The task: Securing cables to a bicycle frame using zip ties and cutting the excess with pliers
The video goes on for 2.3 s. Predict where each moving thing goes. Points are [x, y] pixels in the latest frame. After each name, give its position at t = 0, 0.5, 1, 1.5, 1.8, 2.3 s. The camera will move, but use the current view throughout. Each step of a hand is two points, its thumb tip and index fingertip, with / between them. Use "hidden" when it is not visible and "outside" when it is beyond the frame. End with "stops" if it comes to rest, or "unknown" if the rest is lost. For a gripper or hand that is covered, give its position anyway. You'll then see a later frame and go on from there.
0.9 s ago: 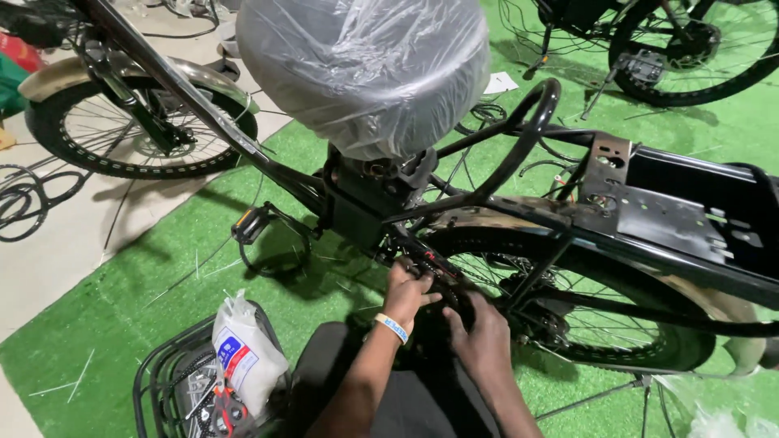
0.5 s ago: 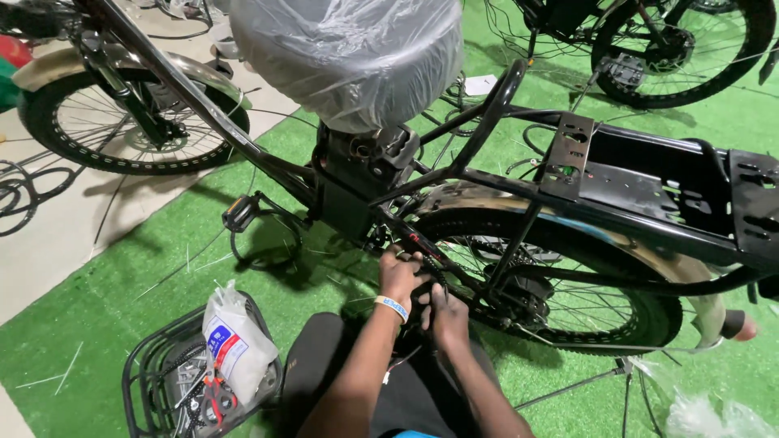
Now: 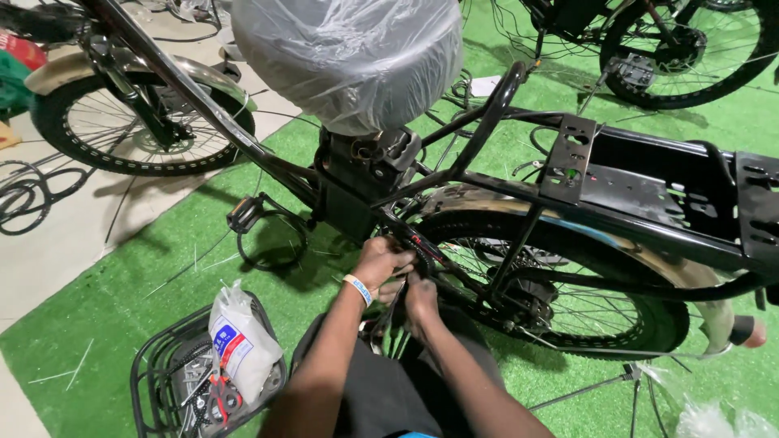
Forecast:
black wrapped cable bundle: [407, 277] [413, 251] [420, 239] [427, 231] [417, 231] [419, 203]
left hand: [409, 258]/[407, 252] [415, 248]/[415, 241] [409, 249]/[409, 237] [416, 232]/[417, 226] [407, 234]/[406, 231] [403, 208]/[414, 176]
right hand: [409, 273]/[409, 287] [405, 293]/[405, 294] [443, 257]/[460, 228] [437, 234]/[461, 243] [424, 219]/[436, 212] [432, 201]/[434, 192]

